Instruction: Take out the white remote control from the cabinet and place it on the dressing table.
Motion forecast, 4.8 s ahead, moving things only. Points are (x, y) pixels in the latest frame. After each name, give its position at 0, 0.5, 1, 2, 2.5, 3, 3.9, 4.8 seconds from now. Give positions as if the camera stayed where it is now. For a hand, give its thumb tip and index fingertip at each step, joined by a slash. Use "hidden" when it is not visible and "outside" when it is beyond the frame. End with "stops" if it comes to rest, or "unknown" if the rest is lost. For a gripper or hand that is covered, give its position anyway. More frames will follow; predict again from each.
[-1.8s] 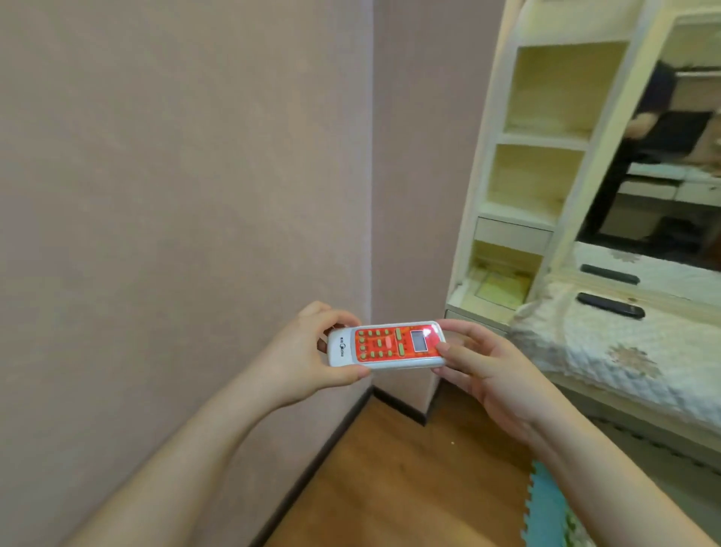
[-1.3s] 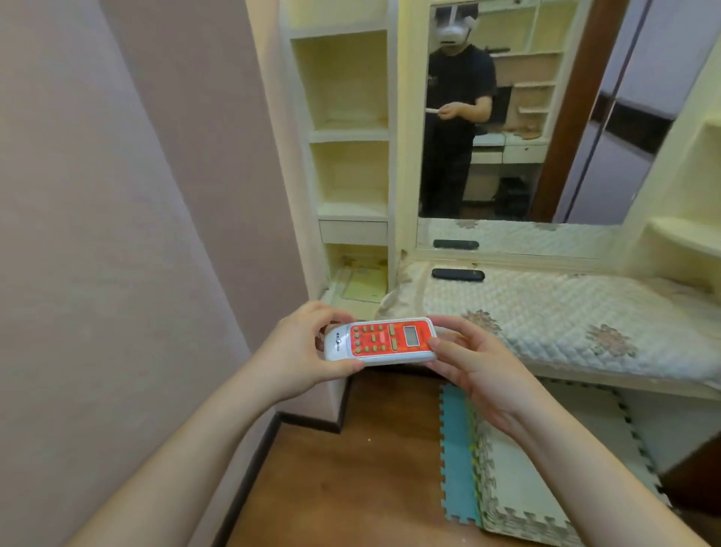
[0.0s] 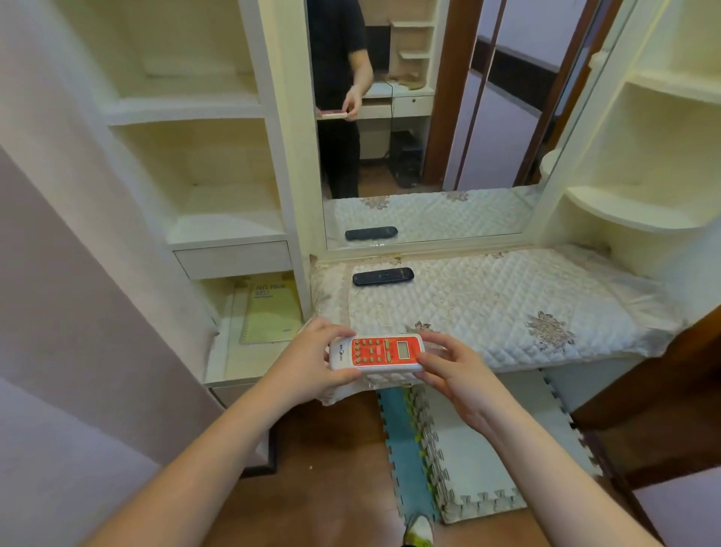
white remote control with red face: (377, 353) (394, 320) (379, 312) (387, 296) stops
left hand: (364, 369)/(357, 327) (386, 332)/(373, 305) (367, 322)/(360, 298) (375, 305)/(369, 288) (378, 305)/(367, 288) (369, 294)/(360, 289) (360, 291)/(359, 291) (363, 316)/(356, 295)
right hand: (416, 352)/(415, 335) (421, 314)/(418, 306) (403, 307)/(400, 299) (410, 289)/(408, 291) (416, 295)/(408, 293) (417, 292)/(412, 289) (419, 294)/(415, 291) (400, 307)/(405, 296)

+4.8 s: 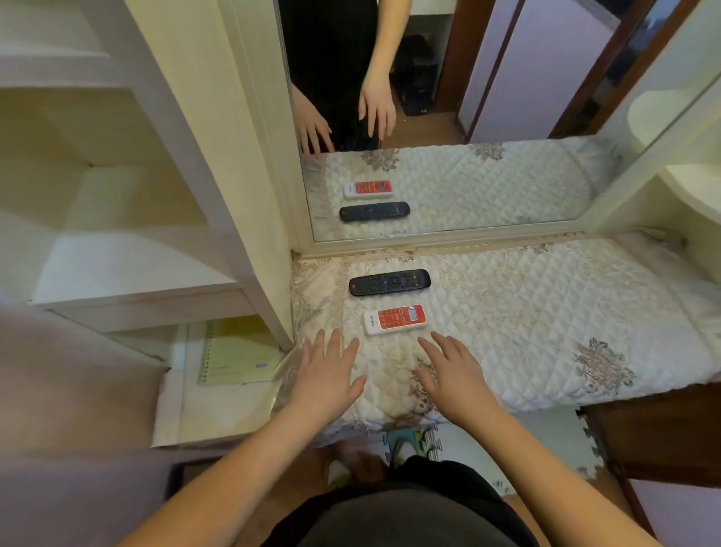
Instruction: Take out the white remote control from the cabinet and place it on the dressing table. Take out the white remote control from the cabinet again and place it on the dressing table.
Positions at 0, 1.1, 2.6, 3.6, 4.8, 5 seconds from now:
left hand: (364, 370)/(355, 332) (408, 519)/(371, 470) unknown
right hand: (417, 362)/(422, 335) (455, 480)/(437, 433) unknown

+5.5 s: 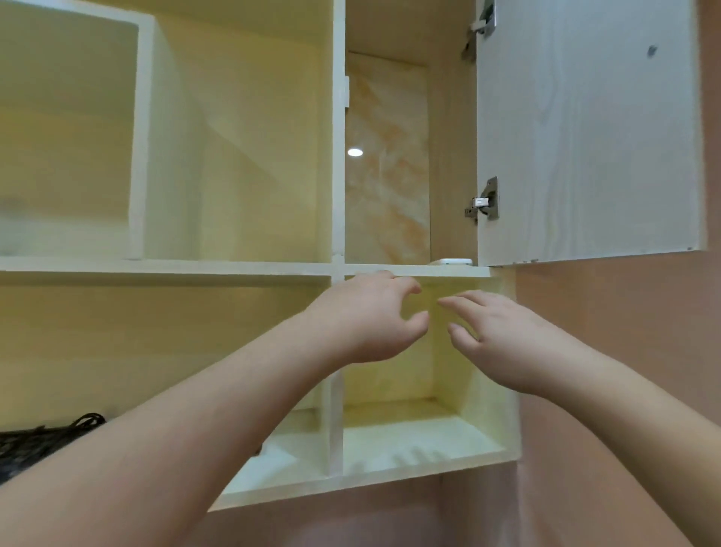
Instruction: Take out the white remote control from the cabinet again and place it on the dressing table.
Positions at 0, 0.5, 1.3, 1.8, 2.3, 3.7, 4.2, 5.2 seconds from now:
white remote control with red face: (452, 262) (452, 262) (430, 265) (418, 268) (414, 249) (514, 389) outside hidden
left hand: (433, 306)/(424, 277) (421, 249)/(427, 236) (422, 254)/(418, 260) (411, 260)/(411, 269) (410, 241)/(413, 249) (441, 353)/(469, 376) outside unknown
right hand: (444, 317)/(433, 288) (458, 245)/(443, 239) (436, 262)/(435, 261) (431, 260)/(428, 259) (426, 248)/(428, 244) (488, 435)/(529, 376) outside unknown

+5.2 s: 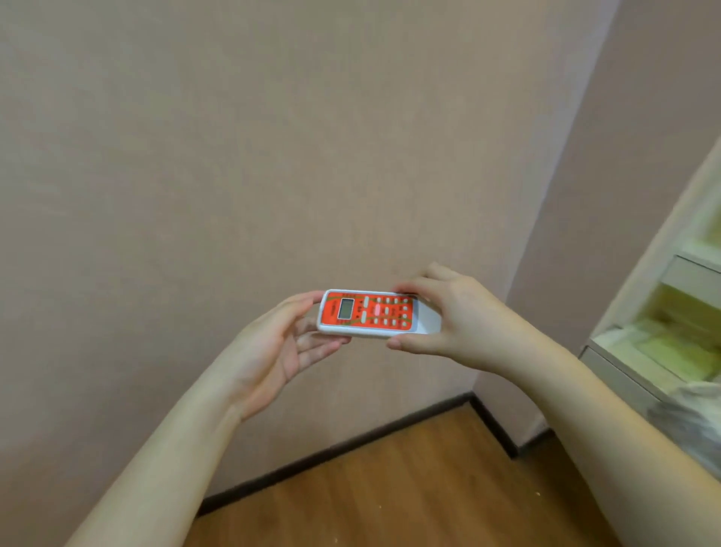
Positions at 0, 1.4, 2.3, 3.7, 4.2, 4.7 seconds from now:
white remote control with red face: (377, 314) outside outside outside outside outside
left hand: (317, 300)/(337, 293) outside outside outside outside outside
right hand: (384, 344)/(385, 290) outside outside outside outside outside

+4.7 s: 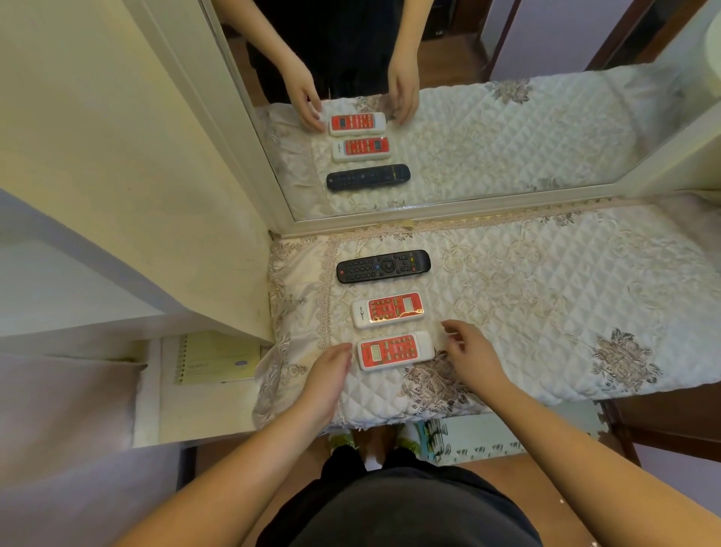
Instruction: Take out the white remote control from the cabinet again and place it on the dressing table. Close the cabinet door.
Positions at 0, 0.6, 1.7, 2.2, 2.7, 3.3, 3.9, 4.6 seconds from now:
left hand: (349, 351)/(357, 343) (372, 361)/(373, 344) (350, 397)/(334, 358) (299, 471)/(269, 420) outside outside unknown
right hand: (450, 338)/(443, 321) (442, 358)/(437, 336) (417, 374)/(416, 351) (352, 421)/(344, 381) outside outside outside unknown

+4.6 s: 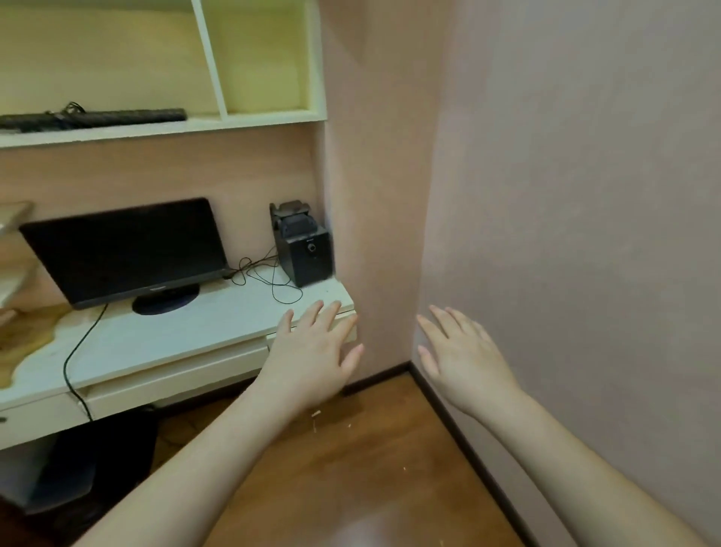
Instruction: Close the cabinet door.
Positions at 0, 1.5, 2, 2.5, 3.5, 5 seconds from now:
left hand: (362, 339)/(357, 305) (275, 65)/(277, 46) (295, 7)/outside outside outside outside
right hand: (421, 343)/(423, 317) (296, 58)/(296, 42) outside outside outside outside

